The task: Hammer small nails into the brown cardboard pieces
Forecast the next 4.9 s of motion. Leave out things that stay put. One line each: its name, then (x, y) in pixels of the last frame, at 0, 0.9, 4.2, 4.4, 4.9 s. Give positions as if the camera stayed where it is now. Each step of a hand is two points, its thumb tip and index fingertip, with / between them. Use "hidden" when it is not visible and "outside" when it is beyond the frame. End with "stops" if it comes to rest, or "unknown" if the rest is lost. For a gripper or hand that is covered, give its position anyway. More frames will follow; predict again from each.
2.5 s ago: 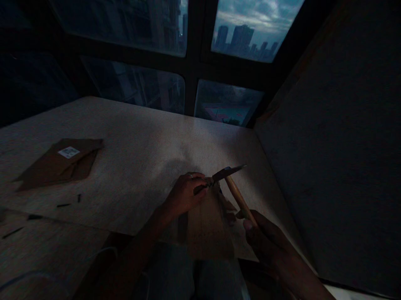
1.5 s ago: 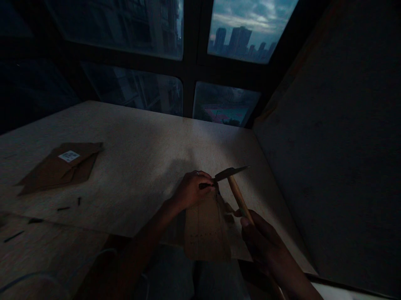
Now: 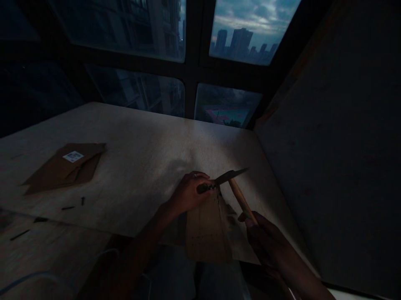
wooden-handled hammer: (241, 199) (239, 197) hidden (253, 227) (246, 219)
small dark nail: (68, 208) (68, 208) (207, 189) stops
left hand: (210, 192)/(212, 186) (210, 189)/(212, 191) (200, 183)/(205, 181) (201, 185)/(205, 183) (202, 187)/(207, 184)

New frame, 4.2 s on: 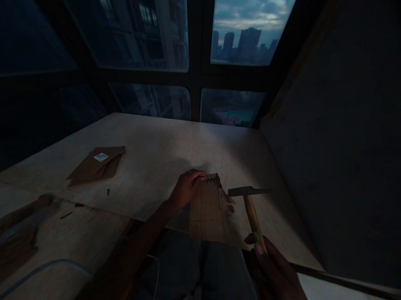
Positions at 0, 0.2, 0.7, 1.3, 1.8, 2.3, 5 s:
wooden-handled hammer: hidden (249, 215) (241, 207) (226, 188) (224, 189) (221, 193) hidden
small dark nail: (66, 215) (66, 215) (66, 215) (66, 215) (66, 215) (66, 215) (89, 201)
left hand: (202, 177)/(207, 175) (203, 178)/(207, 177) (204, 180)/(208, 177) (203, 182)/(204, 168) (204, 184)/(203, 165) (204, 185)/(205, 163) (98, 192)/(105, 195)

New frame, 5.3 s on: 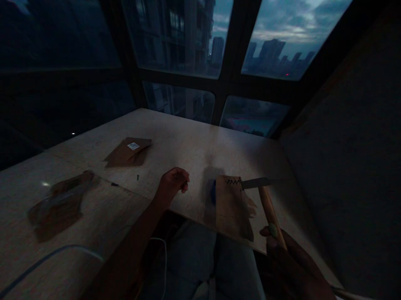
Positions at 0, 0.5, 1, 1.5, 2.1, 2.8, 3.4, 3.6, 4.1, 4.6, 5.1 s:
wooden-handled hammer: (271, 212) (275, 211) (271, 207) (270, 208) (268, 206) (244, 191) (248, 188) (249, 187) (251, 188) (246, 193) (251, 192)
small dark nail: (187, 180) (224, 176) (227, 174) (228, 173) (227, 176) (225, 177) stops
left hand: (190, 172)/(186, 178) (225, 176)/(223, 172) (225, 175)/(225, 173) (226, 177)/(225, 171) (225, 180)/(223, 170) (222, 183)/(224, 177) (225, 184)/(226, 172) (228, 184)/(228, 171) (228, 183)/(228, 173) (228, 185)/(228, 174) (227, 185)/(228, 177)
right hand: (271, 235)/(261, 232) (273, 232)/(266, 233) (268, 223)/(263, 229) (266, 222)/(261, 228) (264, 219)/(259, 224) (246, 204)/(237, 204) (250, 201)/(243, 208) (251, 200)/(244, 206) (252, 200)/(245, 207) (249, 204)/(242, 208) (254, 206)/(248, 211)

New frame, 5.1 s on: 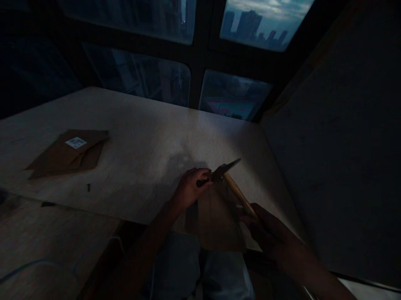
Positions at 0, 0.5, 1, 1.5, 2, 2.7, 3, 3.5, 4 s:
wooden-handled hammer: (238, 193) (238, 192) (240, 191) (238, 190) (238, 190) (235, 193) (233, 192) (229, 195) (228, 194)
left hand: (210, 182)/(211, 173) (210, 182)/(213, 178) (210, 182)/(213, 177) (211, 183)/(211, 168) (208, 183)/(211, 168) (204, 180)/(210, 170) stops
right hand: (243, 214)/(236, 215) (244, 214)/(237, 216) (245, 215)/(240, 222) (241, 213)/(235, 218) (241, 213)/(235, 218) (238, 213)/(227, 210) (238, 213)/(227, 207) (234, 212)/(223, 206) (234, 213)/(223, 205)

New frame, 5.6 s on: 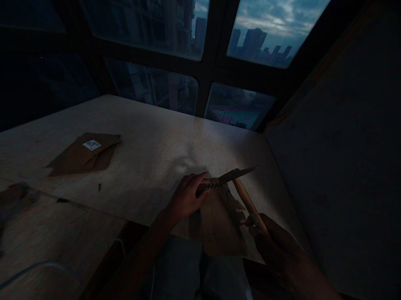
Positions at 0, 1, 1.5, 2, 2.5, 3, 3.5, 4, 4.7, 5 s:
wooden-handled hammer: (247, 201) hidden hidden (257, 217) (247, 210) (245, 209) (235, 196) (234, 198) (235, 197) (232, 200)
small dark nail: (100, 187) (94, 190) (161, 182) (202, 181) (206, 185) stops
left hand: (207, 190)/(209, 174) (99, 191)/(102, 191) (165, 183)/(165, 174) (202, 182)/(203, 181) (204, 184)/(206, 184) (205, 186)/(207, 185) (203, 188)/(208, 188) stops

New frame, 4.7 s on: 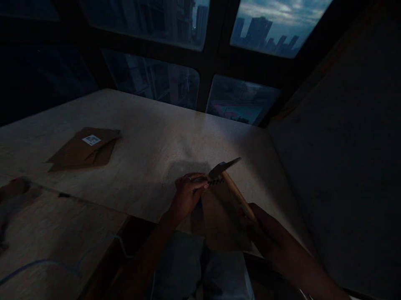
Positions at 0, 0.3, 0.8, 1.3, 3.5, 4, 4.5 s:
wooden-handled hammer: (237, 193) (234, 195) (237, 194) (241, 194) hidden hidden (262, 215)
small dark nail: hidden hidden hidden hidden (66, 196) (63, 190) (198, 185)
left hand: (205, 185)/(211, 185) (205, 185)/(211, 185) (206, 184)/(211, 183) (207, 184)/(210, 179) (68, 199)/(68, 197) (65, 195)/(73, 189) (198, 187)/(197, 186)

